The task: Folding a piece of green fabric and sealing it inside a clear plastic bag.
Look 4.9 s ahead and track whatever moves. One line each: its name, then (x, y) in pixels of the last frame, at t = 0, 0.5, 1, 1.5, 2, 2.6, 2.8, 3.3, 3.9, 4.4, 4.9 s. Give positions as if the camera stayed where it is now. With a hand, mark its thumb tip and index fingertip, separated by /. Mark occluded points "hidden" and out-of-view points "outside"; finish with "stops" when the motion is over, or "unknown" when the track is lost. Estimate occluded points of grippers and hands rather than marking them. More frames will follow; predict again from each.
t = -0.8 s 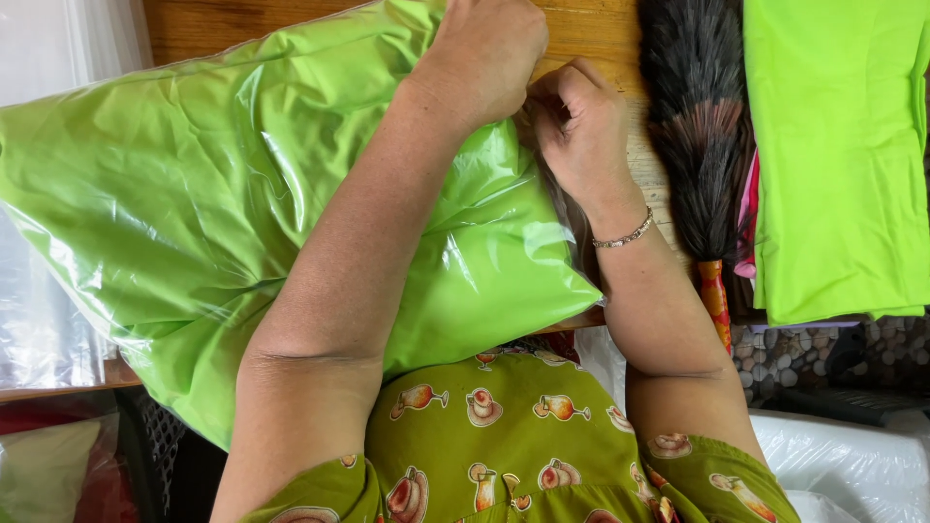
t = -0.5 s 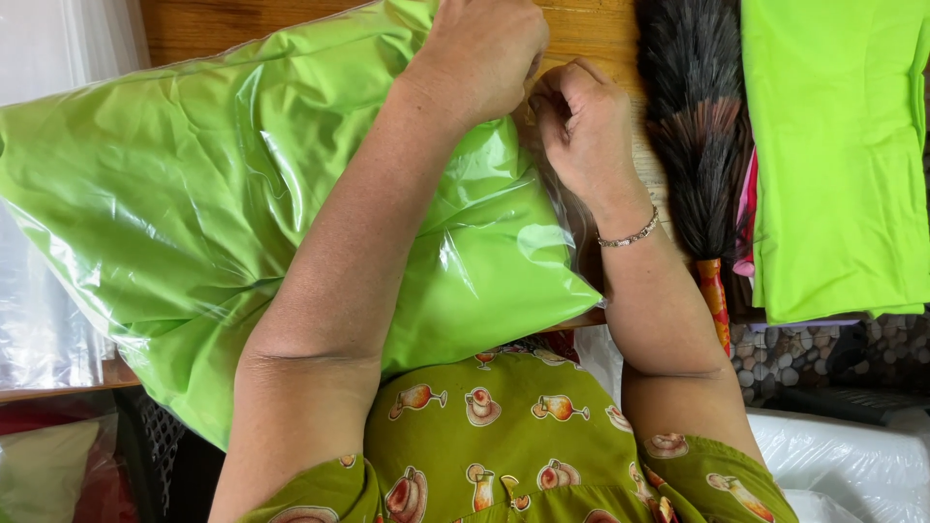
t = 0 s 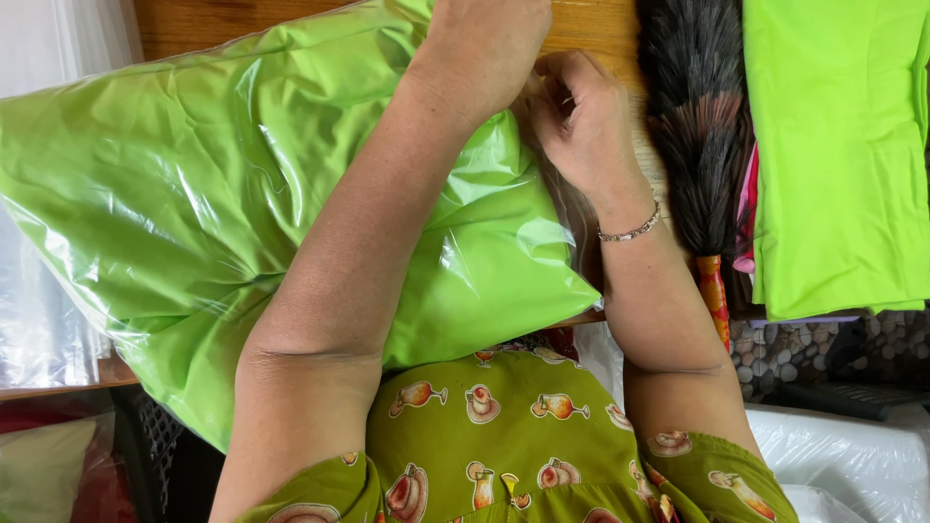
left hand: (487, 42)/(505, 48) (495, 45)/(511, 55) (510, 55)/(525, 53) (506, 46)/(521, 48) (505, 40)/(524, 24) (514, 110)/(521, 101) (518, 117)/(524, 109) (537, 116)/(534, 131) (523, 117)/(535, 121) (529, 122)/(528, 119) (547, 133)/(546, 128)
right hand: (539, 94)/(535, 83) (541, 80)/(537, 83) (547, 65)/(545, 73) (549, 121)/(571, 142) (559, 166)/(564, 166) (560, 172)/(570, 176) (562, 166)/(570, 180) (547, 159)/(552, 151) (563, 162)/(584, 174) (562, 192)/(589, 215) (573, 202)/(592, 232)

